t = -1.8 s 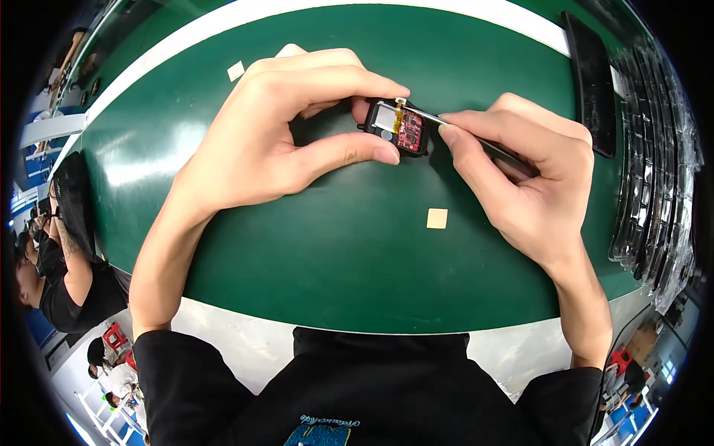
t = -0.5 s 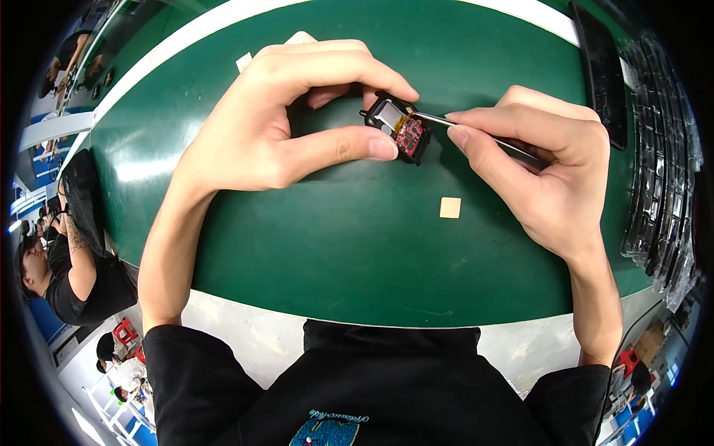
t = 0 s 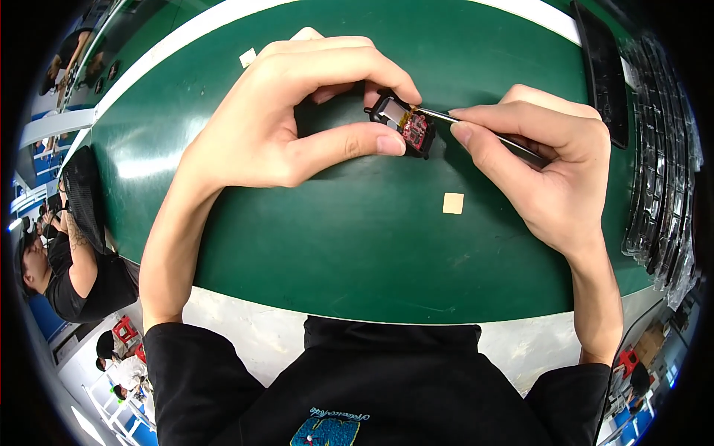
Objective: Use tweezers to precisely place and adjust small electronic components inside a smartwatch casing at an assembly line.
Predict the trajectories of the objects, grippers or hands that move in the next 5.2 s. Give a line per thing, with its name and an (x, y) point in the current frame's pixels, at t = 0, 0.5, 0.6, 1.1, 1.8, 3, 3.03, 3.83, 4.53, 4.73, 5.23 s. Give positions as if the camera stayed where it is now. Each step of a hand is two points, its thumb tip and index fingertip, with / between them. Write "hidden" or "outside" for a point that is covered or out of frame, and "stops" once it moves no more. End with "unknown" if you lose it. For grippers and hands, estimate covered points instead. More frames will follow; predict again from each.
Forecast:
metal tweezers: (471, 126) (468, 125) (469, 126) (469, 128) (470, 133) (593, 143) (638, 159) hidden (466, 60) (464, 65) (448, 65)
open black smartwatch casing: (402, 123) (402, 124) (401, 124) (399, 124) (399, 123) (538, 140) (591, 148) hidden hidden hidden hidden
open black smartwatch casing: hidden hidden hidden hidden hidden (114, 60) (114, 60) (158, 60) (364, 116) (362, 104) (384, 98)
left hand: (377, 155)/(404, 103) (378, 152)/(410, 104) (377, 151)/(409, 104) (374, 151)/(406, 101) (372, 155)/(407, 101) (257, 26)/outside (224, 20)/outside (156, 33)/(150, 20) (380, 129)/(414, 62) (392, 123)/(411, 55) (380, 119)/(382, 67)
right hand: (467, 134)/(456, 117) (464, 133)/(454, 115) (465, 133)/(455, 115) (465, 135)/(456, 117) (469, 135)/(459, 115) (535, 188)/(602, 129) (561, 197)/(638, 135) unknown

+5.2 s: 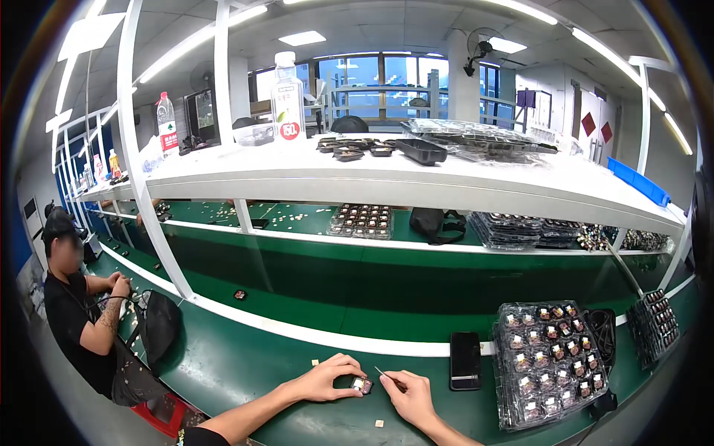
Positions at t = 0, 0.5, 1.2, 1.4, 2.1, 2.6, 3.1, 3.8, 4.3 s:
metal tweezers: (390, 378) (392, 378) (392, 385) (395, 386) (388, 391) stops
right hand: (383, 379)/(384, 373) (383, 378)/(382, 374) (388, 388)/(387, 380) (391, 387)/(388, 383) (386, 391)/(382, 386) stops

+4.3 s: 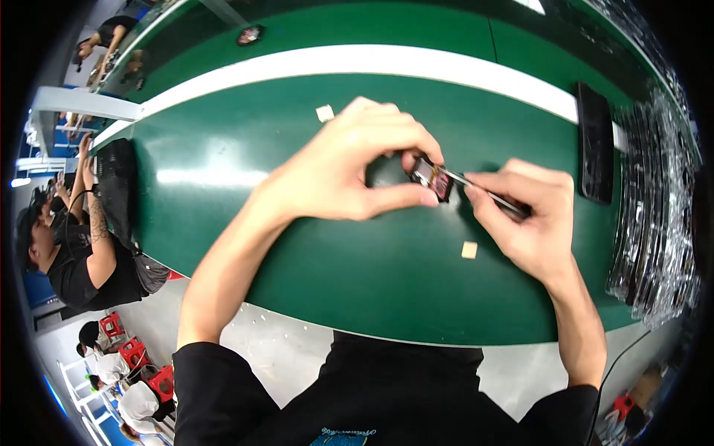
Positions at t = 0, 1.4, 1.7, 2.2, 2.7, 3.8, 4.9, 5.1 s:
metal tweezers: (480, 190) (644, 281) hidden (641, 251) (488, 174) (480, 189) (473, 192) (472, 192)
open black smartwatch casing: (432, 178) (626, 281) (689, 254) hidden hidden hidden hidden hidden
open black smartwatch casing: (250, 35) hidden (299, 32) (471, 204) (447, 178) (447, 178) (434, 188) (436, 188)
left hand: (424, 205)/(440, 167) (333, 53)/(330, 23) (304, 35)/(299, 23) (408, 175)/(441, 127) (418, 184)/(427, 136) (413, 199)/(433, 156) (399, 204)/(426, 165) (400, 207)/(425, 167)
right hand: (474, 192)/(472, 177) (600, 303)/(644, 267) (685, 258)/(690, 260) (634, 254)/(636, 223) (474, 175)/(473, 159) (477, 189)/(472, 170) (465, 197)/(461, 181) (465, 196)/(461, 180)

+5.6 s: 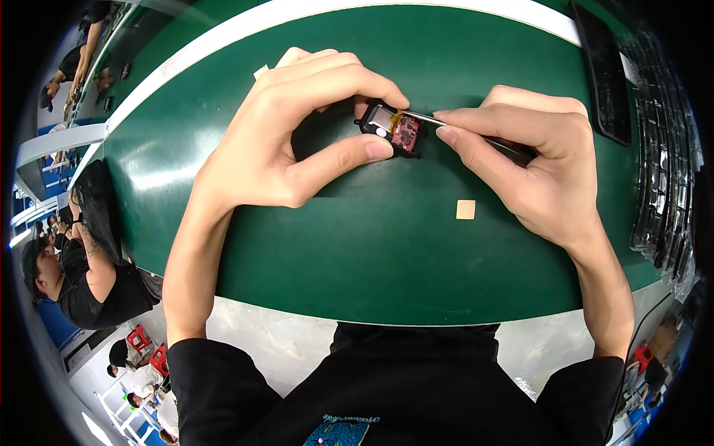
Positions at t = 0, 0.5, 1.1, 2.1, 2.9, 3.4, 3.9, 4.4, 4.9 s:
metal tweezers: (460, 129) (459, 132) (471, 111) (483, 122) hidden hidden (513, 79) (505, 133) (488, 140)
open black smartwatch casing: (392, 127) (391, 130) (391, 129) (449, 135) hidden hidden hidden hidden hidden
open black smartwatch casing: (126, 70) (126, 70) (126, 70) (126, 70) (158, 39) (261, 18) (423, 126) (423, 141) (423, 136)
left hand: (367, 160)/(393, 106) (366, 160)/(391, 106) (367, 166)/(396, 100) (374, 109)/(393, 53) (170, 35)/(156, 31) (274, 37)/outside (407, 163)/(433, 94) (409, 184)/(426, 115) (405, 179)/(428, 108)
right hand: (453, 135)/(442, 115) (454, 136)/(441, 117) (464, 123)/(454, 101) (452, 170)/(468, 116) unknown

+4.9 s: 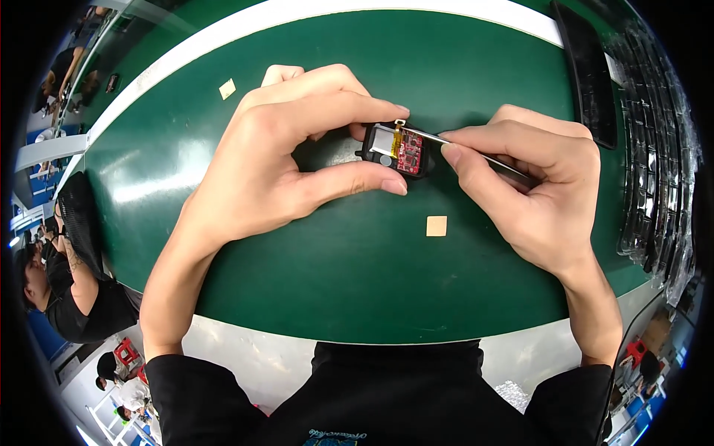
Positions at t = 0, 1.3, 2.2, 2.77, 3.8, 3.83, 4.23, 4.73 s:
metal tweezers: (464, 151) (459, 153) (457, 161) (466, 122) (427, 172) (431, 176) hidden hidden
open black smartwatch casing: (395, 148) (386, 154) (384, 157) (388, 151) (399, 180) (401, 181) hidden hidden
open black smartwatch casing: (112, 83) (112, 83) (112, 83) (112, 83) (112, 83) (112, 83) (135, 62) (171, 37)
left hand: (377, 194)/(400, 119) (366, 202)/(385, 121) (370, 191)/(387, 134) (373, 198)/(394, 129) (355, 200)/(359, 138) (339, 187)/(344, 133) (167, 35)/(146, 29) (185, 29)/(166, 26)
right hand: (458, 154)/(448, 140) (459, 160)/(447, 143) (454, 164)/(442, 145) (460, 132)/(452, 103) (407, 208)/(426, 155) (407, 208)/(425, 156) unknown

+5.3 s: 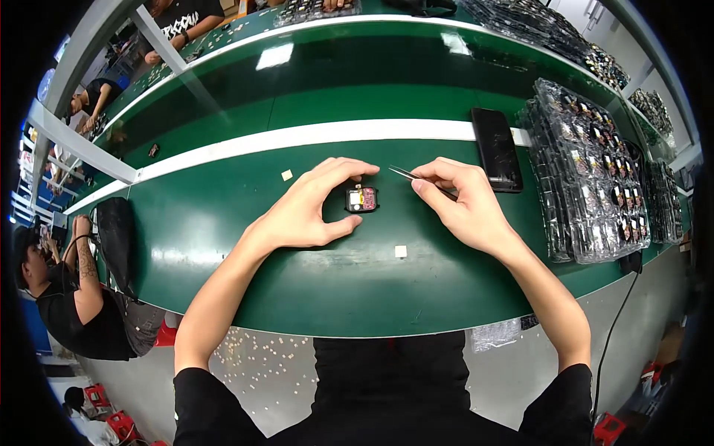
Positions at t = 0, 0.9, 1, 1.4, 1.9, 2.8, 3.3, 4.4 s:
metal tweezers: (424, 182) (410, 217) (408, 219) (410, 216) (405, 217) (405, 215) (406, 214) (403, 221)
open black smartwatch casing: (361, 198) (367, 215) stops
left hand: (354, 221)/(374, 174) (361, 243)/(376, 202) (359, 244)/(375, 202) (357, 244)/(369, 198) (356, 242)/(364, 203) (359, 238)/(370, 204) (357, 236)/(371, 202) (355, 240)/(366, 208)
right hand: (416, 185)/(415, 181) (409, 218)/(401, 213) (407, 220)/(399, 214) (409, 218)/(399, 207) (405, 218)/(394, 206) (407, 217)/(396, 209) (406, 215)/(395, 207) (400, 224)/(391, 216)

